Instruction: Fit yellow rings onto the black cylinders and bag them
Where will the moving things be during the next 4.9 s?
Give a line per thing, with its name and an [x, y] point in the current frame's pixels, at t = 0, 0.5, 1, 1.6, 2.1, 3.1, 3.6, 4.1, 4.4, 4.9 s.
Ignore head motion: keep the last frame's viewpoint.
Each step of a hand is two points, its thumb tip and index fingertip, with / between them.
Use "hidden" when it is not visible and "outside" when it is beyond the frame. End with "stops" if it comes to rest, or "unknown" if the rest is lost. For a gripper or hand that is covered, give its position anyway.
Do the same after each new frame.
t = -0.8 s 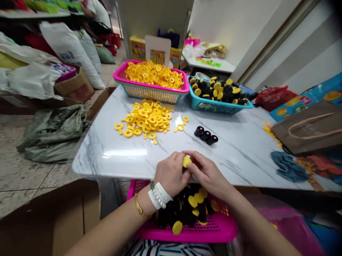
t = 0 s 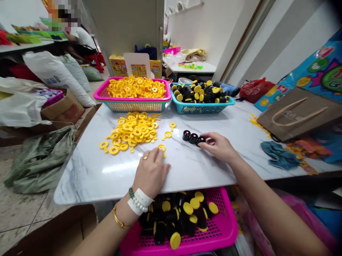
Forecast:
black cylinder: [201, 142] [170, 170] [167, 170] [172, 172] [173, 172] [173, 171] [176, 175] [175, 170] [177, 174] [181, 200]
yellow ring cap: [162, 149] [163, 149] [174, 179] [174, 169] [174, 168] [176, 167] [176, 172] [176, 169] [176, 173] [181, 197]
left hand: [168, 167]/[166, 153] [170, 173]/[171, 164] [168, 175]/[166, 169] [175, 177]/[174, 169] [173, 168]/[179, 172] [179, 177]/[177, 164] [180, 176]/[179, 169] [187, 179]/[180, 174] [182, 178]/[179, 175] [168, 179]/[172, 176]
right hand: [202, 144]/[203, 136] [179, 158]/[168, 154] [184, 205]/[174, 184] [176, 162]/[179, 164] [176, 163]/[179, 164] [175, 168]/[181, 165] [176, 169]/[180, 169] [171, 170]/[177, 167] [174, 176]/[173, 167] [179, 198]/[175, 194]

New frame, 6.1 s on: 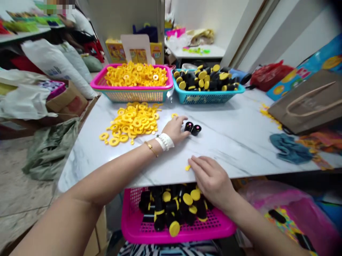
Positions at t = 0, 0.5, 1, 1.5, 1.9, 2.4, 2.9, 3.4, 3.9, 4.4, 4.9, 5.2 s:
black cylinder: [189, 127] [173, 154] [170, 163] [171, 163] [172, 166] [172, 166] [172, 166] [175, 182] hidden hidden hidden hidden
yellow ring cap: [188, 167] [194, 172] [173, 166] [174, 161] [175, 162] [175, 161] [175, 163] [179, 178] hidden hidden hidden hidden
black cylinder: [196, 130] [196, 130] [196, 130] [196, 130] [196, 130] [196, 130] [196, 130] [196, 130] [192, 126] [175, 147] [177, 152] [175, 156]
yellow ring cap: [175, 115] [175, 115] [175, 115] [175, 115] [175, 115] [175, 115] [175, 115] [175, 115] [176, 129] [178, 155] [194, 160] [180, 153]
left hand: [189, 132]/[188, 119] [175, 159]/[176, 151] [175, 167]/[175, 159] [176, 168]/[175, 159] [174, 168]/[174, 154] [175, 162]/[179, 162] [178, 169]/[178, 163] [173, 184]/[174, 177] [177, 119]/[177, 119] [179, 155]/[173, 158] [181, 158]/[179, 146] [183, 159]/[181, 154]
right hand: [198, 168]/[190, 158] [193, 183]/[187, 176] [174, 163]/[173, 160] [172, 158]/[172, 156] [172, 158]/[177, 156] [172, 157]/[176, 158] [172, 160]/[173, 157] [180, 190]/[177, 180] [192, 132]/[190, 123] [184, 170]/[187, 153] [192, 155]/[194, 155] [176, 149]/[183, 149]

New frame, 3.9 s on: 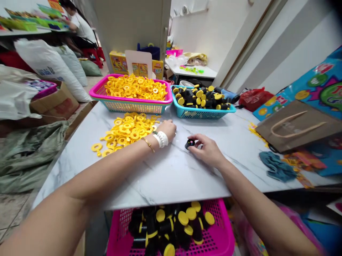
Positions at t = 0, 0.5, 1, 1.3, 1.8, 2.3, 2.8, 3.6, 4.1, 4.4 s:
black cylinder: [190, 144] [176, 168] [175, 170] [173, 174] [175, 175] [177, 176] [176, 175] [175, 174] [177, 179] [177, 177]
yellow ring cap: [175, 147] [179, 176] [193, 180] [179, 171] [180, 167] [182, 174] [182, 172] [180, 172] [181, 176] [181, 175]
left hand: [174, 134]/[175, 134] [181, 177]/[174, 180] [179, 176]/[177, 163] [181, 178]/[179, 172] [177, 168]/[179, 178] [182, 180]/[178, 178] [180, 170]/[182, 180] [185, 180]/[182, 176] [180, 182]/[176, 176] [180, 180]/[179, 175]
right hand: [190, 149]/[188, 139] [185, 193]/[187, 174] [191, 175]/[192, 174] [176, 168]/[181, 167] [176, 166]/[182, 168] [178, 165]/[184, 170] [178, 166]/[185, 170] [177, 174]/[181, 170] [182, 187]/[174, 173] [181, 175]/[180, 171]

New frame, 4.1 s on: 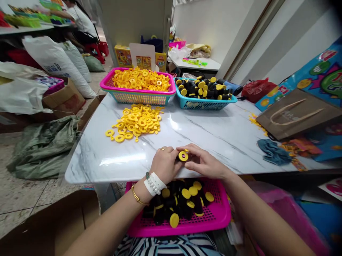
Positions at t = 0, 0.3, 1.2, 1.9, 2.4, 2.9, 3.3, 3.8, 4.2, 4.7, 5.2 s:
black cylinder: [180, 158] [179, 157] [174, 198] hidden hidden hidden hidden hidden hidden hidden hidden
yellow ring cap: [183, 156] [183, 156] [177, 195] hidden hidden hidden hidden hidden hidden hidden hidden
black cylinder: hidden hidden [297, 237] [266, 227] [290, 211] [172, 155] [160, 154] [162, 152] [163, 153] [163, 157] [173, 157]
yellow ring cap: hidden hidden hidden hidden hidden hidden hidden hidden hidden [188, 147] [181, 155]
small bunch of yellow rings: hidden hidden hidden hidden hidden hidden [156, 126] [157, 129] [158, 131] [167, 130] [167, 130]
left hand: [183, 161]/[179, 157] [182, 159]/[182, 156] [182, 204]/[180, 187] [184, 192]/[189, 176] [188, 197]/[191, 183] [169, 163]/[173, 152] [164, 162]/[167, 154] [165, 162]/[166, 154] [166, 162]/[167, 153] [170, 163]/[169, 156] [178, 164]/[176, 156]
right hand: [184, 162]/[177, 151] [184, 153]/[182, 152] [232, 199]/[225, 196] [264, 233]/[258, 226] [282, 216]/[285, 208] [180, 164]/[169, 156] [155, 131]/[154, 128] [155, 132]/[152, 128] [154, 136]/[157, 131] [186, 145]/[185, 147] [179, 156]/[176, 151]

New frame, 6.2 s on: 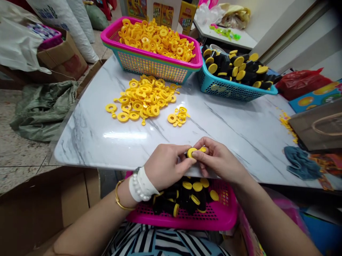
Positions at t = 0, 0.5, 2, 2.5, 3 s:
black cylinder: hidden hidden hidden [279, 221] [291, 210]
left hand: [195, 160]/[195, 160] [196, 160]/[197, 147] [179, 151]/[178, 137] unknown
right hand: [190, 152]/[194, 152] [193, 150]/[196, 150] [226, 145]/[226, 145] [280, 220]/[278, 217] [291, 215]/[290, 201]

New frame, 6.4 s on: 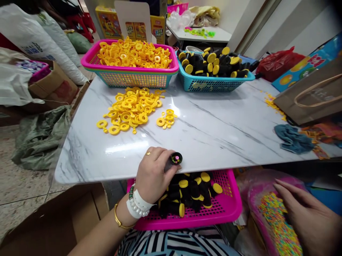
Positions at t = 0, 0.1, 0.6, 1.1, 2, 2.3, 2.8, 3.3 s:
black cylinder: [175, 159] [174, 160] [166, 162] [159, 159] [171, 156] [168, 158] [169, 157] [166, 160]
yellow ring cap: [161, 122] [161, 122] [161, 122] [161, 122] [173, 135] [176, 140] [181, 151] [172, 157]
small bunch of yellow rings: [169, 119] [169, 119] [169, 119] [169, 119] [174, 122] [171, 126] stops
left hand: [177, 164]/[175, 154] [177, 164]/[175, 154] [169, 164]/[166, 158] [161, 163]/[160, 153] [172, 161]/[172, 151] [169, 161]/[169, 152] stops

